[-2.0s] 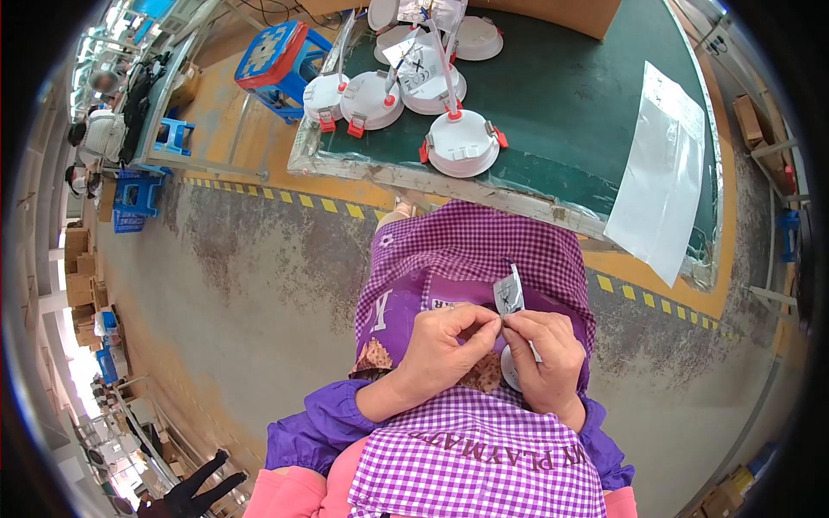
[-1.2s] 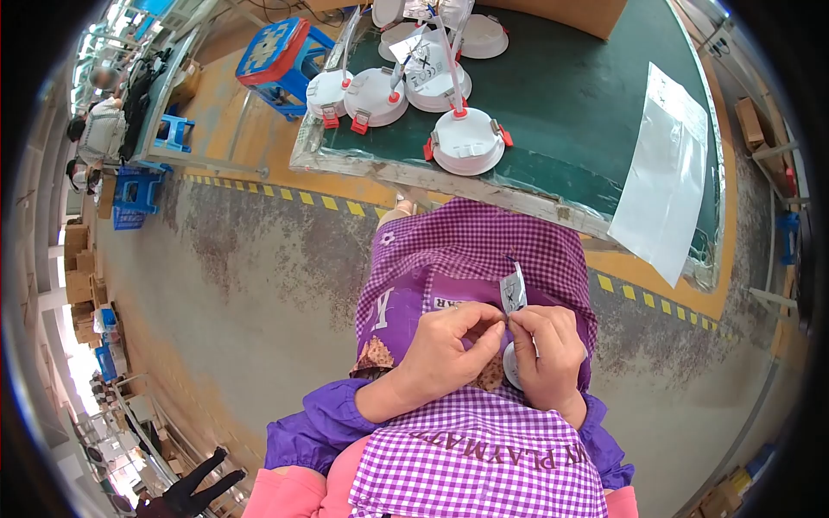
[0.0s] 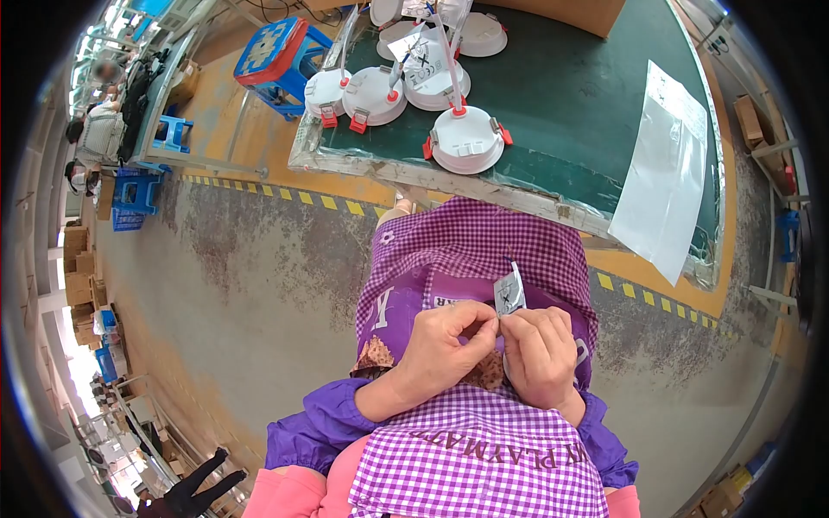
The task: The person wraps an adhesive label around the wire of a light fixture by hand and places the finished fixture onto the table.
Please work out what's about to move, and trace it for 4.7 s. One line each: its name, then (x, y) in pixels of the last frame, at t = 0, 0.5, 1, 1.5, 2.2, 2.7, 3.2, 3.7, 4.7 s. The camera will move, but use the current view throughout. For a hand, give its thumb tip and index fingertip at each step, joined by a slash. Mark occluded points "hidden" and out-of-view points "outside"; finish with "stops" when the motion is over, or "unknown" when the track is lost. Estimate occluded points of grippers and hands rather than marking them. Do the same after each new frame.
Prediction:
silver printed adhesive label: (509, 293) (511, 294) (513, 294) (510, 296) (500, 304) (508, 297) (503, 307) (502, 318) (503, 322)

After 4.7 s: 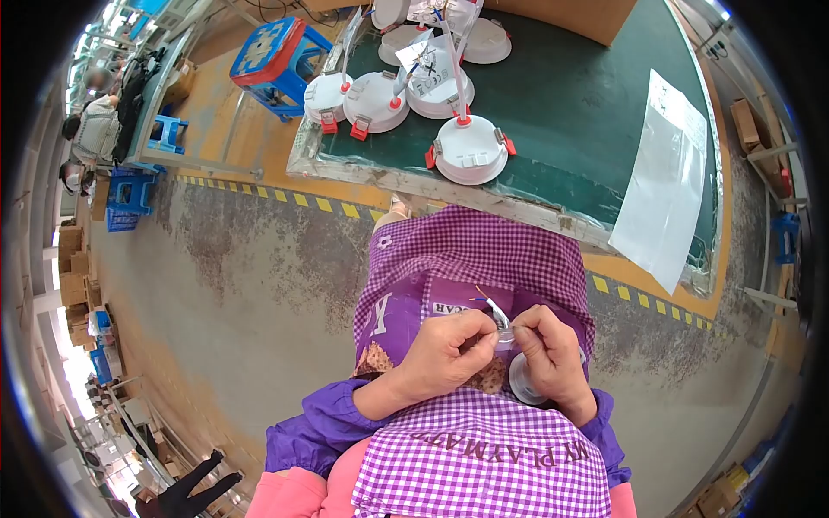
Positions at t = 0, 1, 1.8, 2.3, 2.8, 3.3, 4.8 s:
silver printed adhesive label: (504, 332) (512, 333) (514, 320) (518, 314) (524, 317) (534, 314) (556, 316)
left hand: (493, 341)/(491, 340) (497, 342)/(495, 344) (485, 332)/(478, 339) (474, 330)/(470, 335) (479, 340)/(478, 343) (509, 299)/(531, 300) (532, 297)/(539, 295)
right hand: (514, 334)/(517, 330) (520, 327)/(522, 331) (551, 301)/(543, 308) (566, 292)/(560, 301) (572, 299)/(566, 305) (574, 302)/(566, 309) (589, 304)/(588, 306)

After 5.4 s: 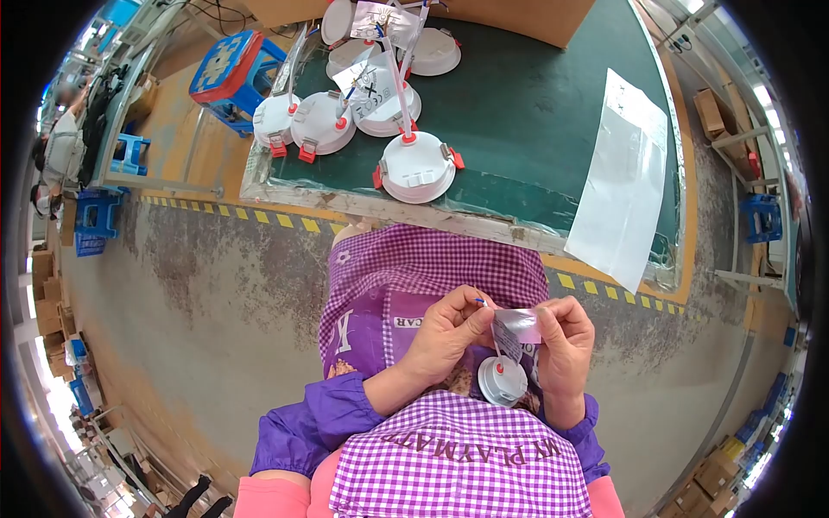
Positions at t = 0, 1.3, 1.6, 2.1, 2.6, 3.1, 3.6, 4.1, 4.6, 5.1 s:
round white light fixture with wire: (501, 381) (498, 379) (502, 378) (503, 379) (505, 378) (512, 377) (515, 378) (521, 355) (488, 324) (505, 317)
silver printed adhesive label: (516, 329) (511, 331) (515, 330) (515, 333) (516, 334) (521, 332) (515, 331) (524, 387) (519, 395) (538, 381)
left hand: (483, 310)/(491, 307) (486, 313)/(486, 311) (489, 311)/(490, 314) (490, 318)/(491, 320) (490, 324)/(491, 325) (491, 327)/(492, 326) (493, 328)/(494, 319) (503, 379)/(514, 365) (492, 393)/(490, 399) (518, 389)/(537, 346)
right hand: (544, 312)/(543, 317) (523, 337)/(537, 339) (528, 335)/(541, 338) (535, 331)/(545, 338) (537, 333)/(549, 339) (572, 312)/(581, 300) (530, 324)/(531, 325) (525, 387)/(539, 381) (559, 385)/(548, 393) (548, 382)/(544, 386)

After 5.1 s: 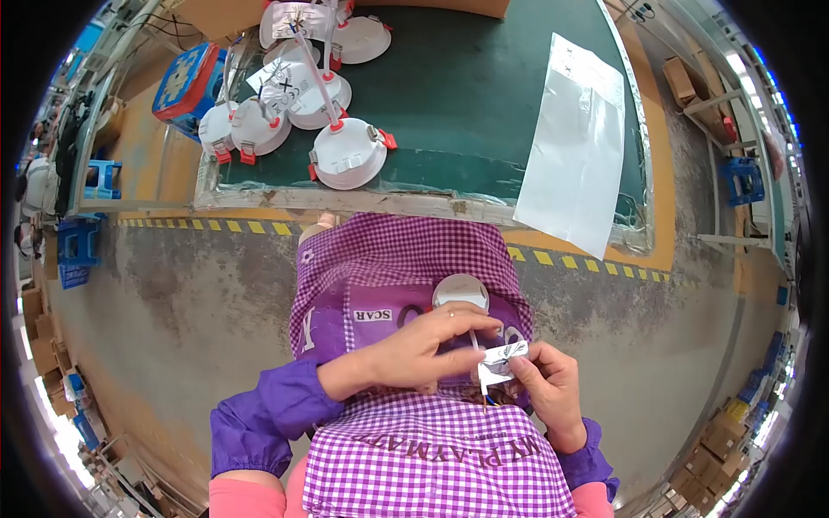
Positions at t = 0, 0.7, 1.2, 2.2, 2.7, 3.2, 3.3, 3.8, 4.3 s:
round white light fixture with wire: (460, 297) (478, 345) (446, 362) (437, 354) (437, 351) (421, 358) (420, 354) (427, 337) (419, 338)
silver printed adhesive label: (503, 361) (519, 287) (453, 289) (431, 284) (427, 279) (407, 278) (407, 273) (434, 259) (423, 261)
left hand: (479, 372)/(497, 324) (515, 329)/(511, 318) (471, 316)/(475, 301) (405, 293)/(412, 283) (391, 301)/(402, 295) (405, 307)/(407, 299) (407, 308)/(407, 299) (401, 299)/(398, 291) (419, 304)/(415, 291)
right hand: (515, 362)/(512, 366) (595, 288)/(576, 284) (491, 292)/(476, 293) (460, 287)/(455, 295) (453, 277)/(450, 289) (424, 314)/(428, 300) (423, 312)/(427, 297) (448, 289)/(452, 277) (433, 298)/(435, 290)

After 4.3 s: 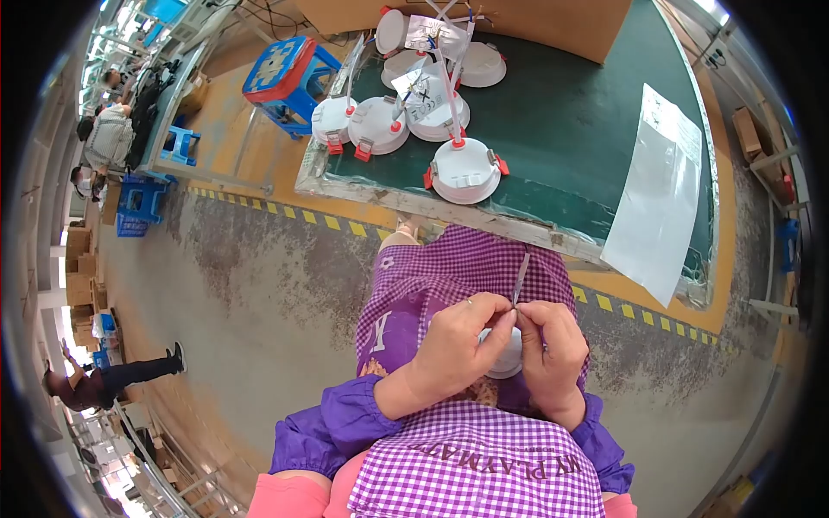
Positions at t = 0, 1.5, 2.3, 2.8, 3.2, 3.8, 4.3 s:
silver printed adhesive label: (519, 282) (520, 292) (518, 295) (531, 300) stops
left hand: (509, 321)/(507, 308) (489, 309)/(486, 291) (502, 316)/(501, 309) (519, 324)/(516, 313) (525, 327)/(528, 317) (511, 315)/(514, 310) (502, 306)/(503, 301)
right hand: (522, 317)/(526, 310) (529, 312)/(535, 312) (528, 313)/(534, 311) (549, 318)/(551, 305) (537, 318)/(546, 311) (561, 303)/(560, 307) (577, 299)/(569, 304)

